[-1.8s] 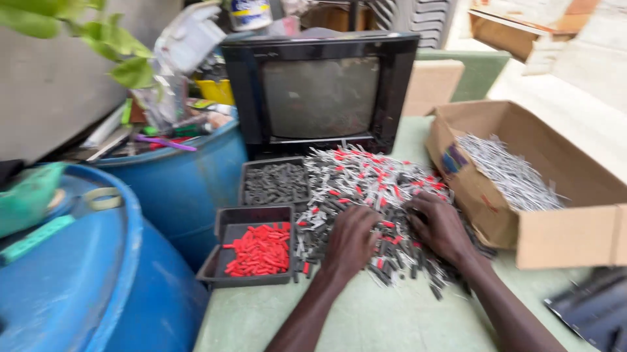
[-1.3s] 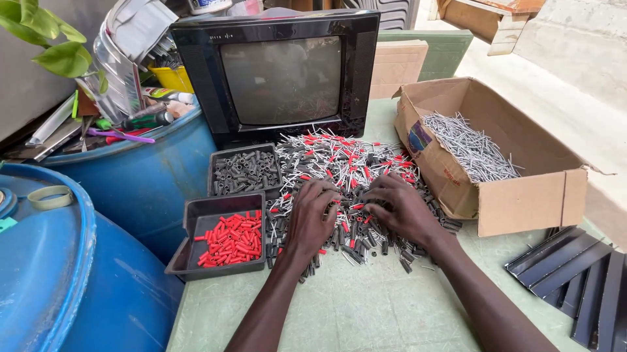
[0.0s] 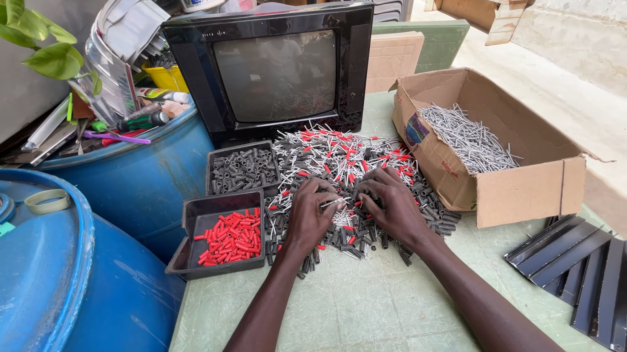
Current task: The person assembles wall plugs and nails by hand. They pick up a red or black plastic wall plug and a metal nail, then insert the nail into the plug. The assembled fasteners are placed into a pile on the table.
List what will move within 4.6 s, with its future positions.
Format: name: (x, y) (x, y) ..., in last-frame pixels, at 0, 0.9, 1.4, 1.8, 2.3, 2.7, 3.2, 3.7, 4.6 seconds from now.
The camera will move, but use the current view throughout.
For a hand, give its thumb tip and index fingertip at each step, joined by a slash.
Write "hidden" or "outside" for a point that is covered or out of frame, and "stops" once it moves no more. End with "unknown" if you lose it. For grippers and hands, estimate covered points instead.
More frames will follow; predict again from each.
small bunch of metal nails: (333, 202) (359, 206) (377, 189) (352, 201) (353, 198) (354, 195) (355, 191) (348, 195) (465, 131)
left hand: (338, 204)/(339, 203) (352, 199)/(359, 203) (341, 212)/(346, 207) (332, 215)/(336, 214) (329, 212)/(332, 210) (329, 208)/(333, 209) (324, 190)/(329, 188) (336, 183)/(343, 182) (328, 188)/(335, 175)
right hand: (361, 194)/(355, 190) (364, 189)/(348, 202) (373, 175)/(384, 199) (346, 198)/(337, 206) (343, 221)/(350, 218) (346, 226)/(351, 221) (354, 186)/(355, 192) (351, 182)/(346, 189) (458, 130)/(471, 143)

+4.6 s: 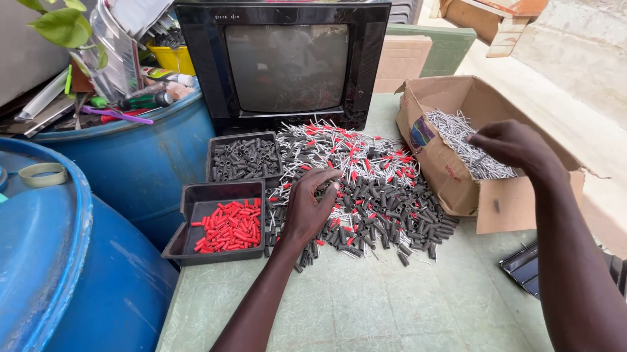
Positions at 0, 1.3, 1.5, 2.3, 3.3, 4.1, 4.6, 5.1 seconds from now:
single black wall plug: hidden hidden hidden hidden (384, 302) (432, 294) hidden hidden
single black wall plug: hidden hidden hidden hidden hidden (487, 282) (515, 292) (466, 280)
left hand: (335, 185)/(343, 173) (378, 227)/(388, 212) (403, 274)/(420, 251) (355, 208)/(362, 190) (338, 205)/(341, 186) (349, 206)/(359, 196) (352, 208)/(361, 201) (350, 209)/(361, 203)
right hand: (466, 137)/(477, 152) (503, 169)/(509, 178) (498, 163)/(497, 145) (366, 223)/(372, 178) (380, 204)/(379, 190) (429, 308)/(426, 309) (515, 309)/(516, 302) (469, 248)/(459, 261)

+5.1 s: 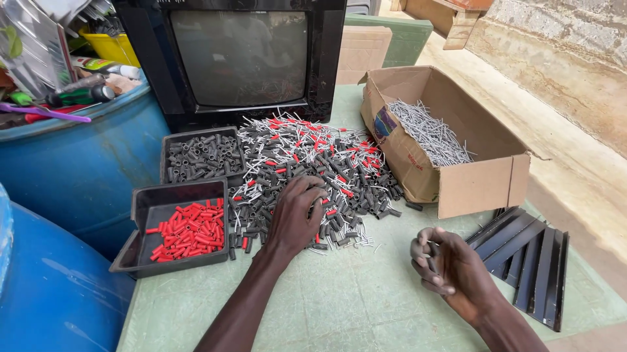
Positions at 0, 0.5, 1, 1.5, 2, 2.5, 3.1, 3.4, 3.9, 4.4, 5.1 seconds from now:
handful of black wall plugs: hidden hidden (374, 198) (370, 195) (376, 198) (355, 170) (210, 134) hidden hidden hidden hidden
left hand: (317, 201)/(328, 195) (349, 216)/(353, 199) (362, 213)/(363, 197) (362, 197)/(374, 181) (358, 167)/(372, 150) (324, 191)/(338, 179) (338, 207)/(343, 209) (327, 204)/(339, 194) (315, 199)/(321, 186) (332, 215)/(339, 200) (348, 222)/(348, 201)
right hand: (433, 232)/(424, 245) (396, 219)/(396, 205) (369, 216)/(373, 199) (372, 204)/(367, 182) (382, 181)/(366, 181) (352, 141)/(345, 149) (196, 114)/(193, 126) (246, 107)/(234, 115) (351, 196)/(348, 181) (379, 190)/(376, 188) (364, 229)/(359, 190)

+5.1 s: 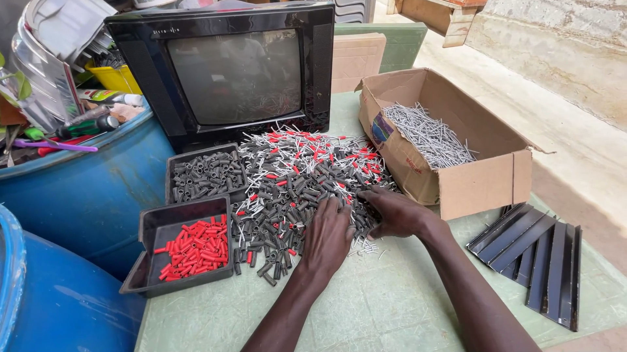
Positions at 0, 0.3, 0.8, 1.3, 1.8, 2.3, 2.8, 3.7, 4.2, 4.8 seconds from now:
handful of black wall plugs: (362, 212) (359, 211) (357, 206) (365, 201) (355, 219) (351, 220) (362, 209) (345, 234) (352, 228) (344, 238)
left hand: (351, 231)/(349, 211) (351, 228)/(354, 205) (346, 209)/(350, 190) (344, 198)/(336, 169) (341, 249)/(333, 232) (333, 235)/(333, 235) (337, 223)/(341, 214) (321, 253)/(314, 242) (326, 250)/(321, 242) (326, 250)/(319, 243)
right hand: (367, 237)/(360, 199) (358, 228)/(358, 206) (351, 203)/(344, 197) (357, 176)/(351, 186) (348, 234)/(350, 215) (348, 237)/(348, 224) (351, 207)/(349, 215) (342, 248)/(346, 235) (339, 238)/(343, 237) (343, 248)/(345, 242)

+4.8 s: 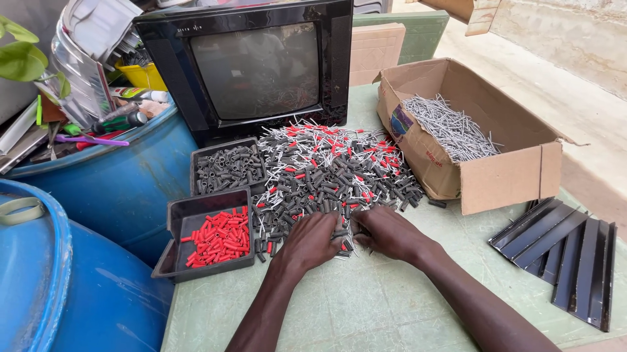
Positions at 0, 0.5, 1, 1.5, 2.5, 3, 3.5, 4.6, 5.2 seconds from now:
handful of black wall plugs: (360, 230) (397, 196) (392, 198) (387, 200) (343, 203) (345, 203) (349, 208) (354, 202) (295, 186)
small handful of black wall plugs: (339, 233) (331, 210) (308, 200) (311, 203) hidden hidden hidden (309, 196) (267, 184)
left hand: (341, 241)/(334, 234) (332, 212)/(334, 221) (301, 178)/(312, 199) (310, 184)/(314, 200) (325, 217)/(324, 195) (327, 213)/(326, 205) (334, 202)/(333, 198) (301, 179)/(308, 178) (323, 181)/(329, 178)
right hand: (358, 239)/(360, 233) (391, 164)/(381, 182) (353, 217)/(366, 211) (379, 170)/(368, 189) (343, 214)/(343, 196) (337, 215)/(334, 205) (341, 203)/(336, 192) (351, 181)/(345, 188) (293, 169)/(286, 174)

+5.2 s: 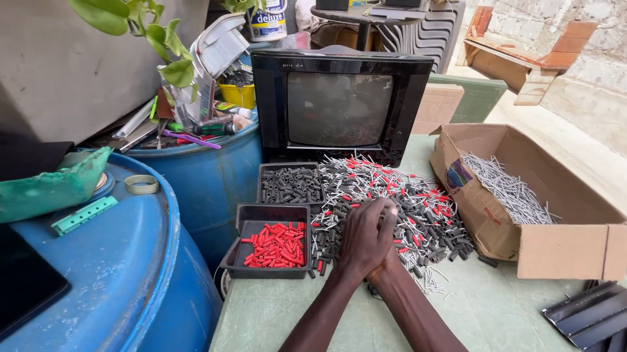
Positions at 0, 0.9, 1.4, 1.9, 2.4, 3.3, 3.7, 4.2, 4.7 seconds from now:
handful of black wall plugs: (355, 212) (287, 179) hidden hidden hidden hidden hidden hidden hidden
small handful of black wall plugs: (330, 205) (280, 181) hidden hidden hidden hidden hidden hidden hidden
left hand: (395, 212)/(398, 211) (254, 163)/(276, 160) (269, 173)/(276, 163) (331, 180)/(339, 169) (388, 244)/(398, 220) (405, 258)/(409, 252) (431, 306)/(438, 284) (426, 297)/(425, 281) (425, 292)/(428, 277)
right hand: (358, 197)/(350, 200) (287, 152)/(281, 163) (305, 153)/(297, 160) (395, 204)/(391, 188) (427, 224)/(421, 214) (438, 218)/(435, 216) (463, 282)/(465, 286) (454, 301)/(460, 296) (448, 305)/(449, 291)

